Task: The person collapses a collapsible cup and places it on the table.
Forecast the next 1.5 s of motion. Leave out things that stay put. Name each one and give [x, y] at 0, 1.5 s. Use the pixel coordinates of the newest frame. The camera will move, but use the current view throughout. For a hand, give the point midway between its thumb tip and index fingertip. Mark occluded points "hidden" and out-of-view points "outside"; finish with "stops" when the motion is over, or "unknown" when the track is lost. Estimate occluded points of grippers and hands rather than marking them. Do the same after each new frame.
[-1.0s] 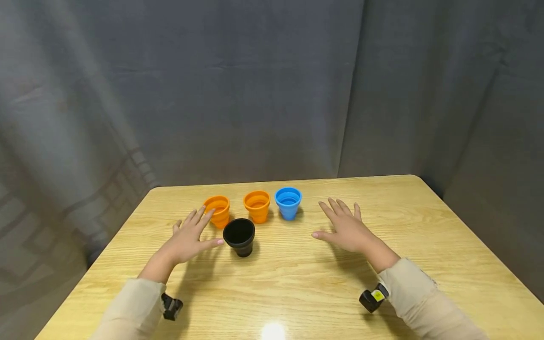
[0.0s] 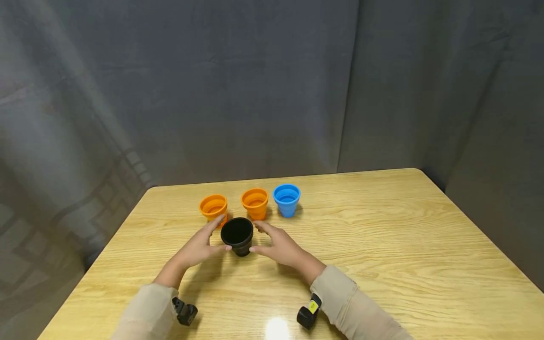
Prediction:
black collapsible cup: [238, 236] [251, 237]
left hand: [229, 232] [244, 234]

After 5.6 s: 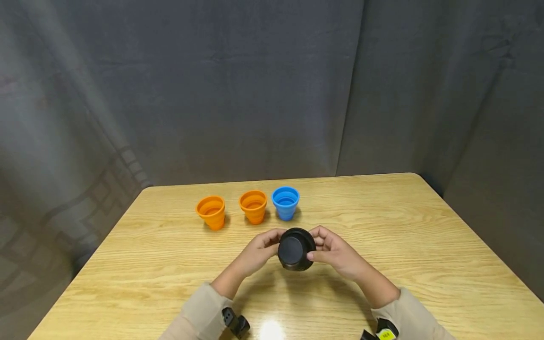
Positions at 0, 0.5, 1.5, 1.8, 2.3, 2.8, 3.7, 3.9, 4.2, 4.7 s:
black collapsible cup: [296, 249] [298, 244] [299, 254] [301, 259] [301, 261] [298, 252] [300, 247] stops
left hand: [292, 243] [293, 240] [290, 253] [294, 257] [297, 259] [292, 251] [295, 246] [296, 244] [294, 243] [291, 246]
right hand: [309, 250] [312, 242] [315, 253] [314, 258] [312, 263] [309, 253] [310, 251] stops

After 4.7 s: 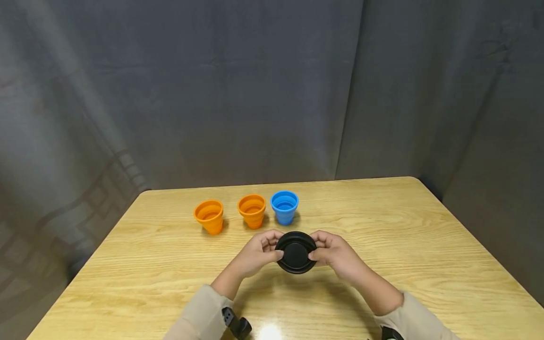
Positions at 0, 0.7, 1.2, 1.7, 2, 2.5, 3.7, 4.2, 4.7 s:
black collapsible cup: [297, 252] [301, 257] [304, 254] [303, 256] [305, 255] [303, 255] [316, 250] [338, 250] [369, 254]
left hand: [290, 251] [294, 256] [297, 254] [299, 253] [298, 254] [297, 253] [279, 245] [252, 236] [233, 227]
right hand: [310, 253] [313, 252] [313, 254] [316, 255] [314, 254] [312, 256] [323, 251] [347, 250] [377, 254]

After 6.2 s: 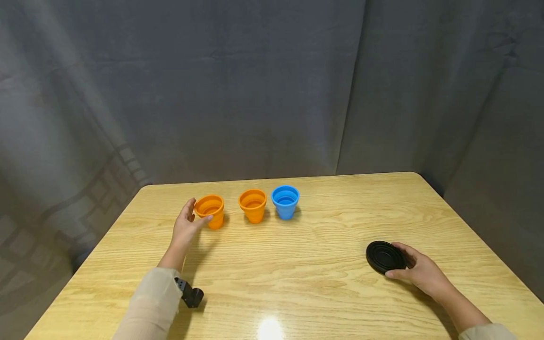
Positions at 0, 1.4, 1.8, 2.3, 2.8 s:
orange collapsible cup: [211, 212] [211, 212] [209, 215] [218, 217] [238, 219]
left hand: [203, 207] [205, 208] [205, 210] [211, 211] [232, 214]
right hand: [395, 260] [399, 252] [392, 245] [374, 240] [342, 238]

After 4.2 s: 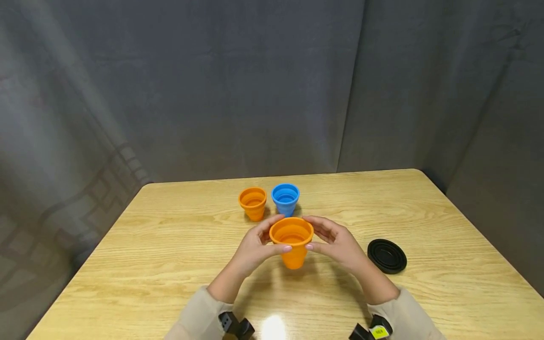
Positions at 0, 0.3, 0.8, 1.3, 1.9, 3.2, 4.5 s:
orange collapsible cup: [292, 242] [294, 244] [295, 247] [297, 252] [301, 256] [304, 268] [303, 246]
left hand: [290, 231] [292, 232] [295, 233] [290, 238] [292, 240] [298, 254] [297, 238]
right hand: [309, 232] [311, 238] [312, 245] [313, 246] [320, 242] [319, 257] [318, 247]

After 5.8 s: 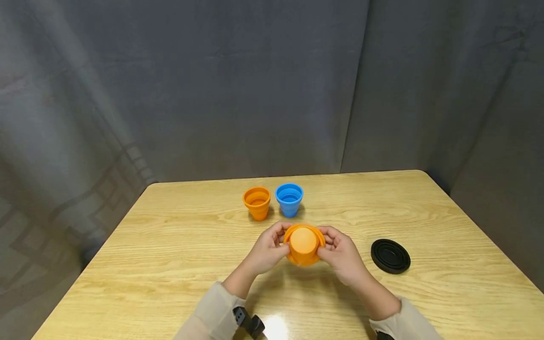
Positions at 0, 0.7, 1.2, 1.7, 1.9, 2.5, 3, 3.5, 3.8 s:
orange collapsible cup: [304, 245] [303, 247] [300, 255] [306, 261] [308, 264] [308, 261] [306, 255] [307, 248] [307, 249]
left hand: [297, 240] [294, 243] [293, 252] [301, 258] [302, 258] [306, 258] [302, 254] [301, 242] [303, 242]
right hand: [317, 244] [319, 245] [316, 252] [320, 260] [321, 264] [320, 264] [318, 260] [318, 252] [319, 254]

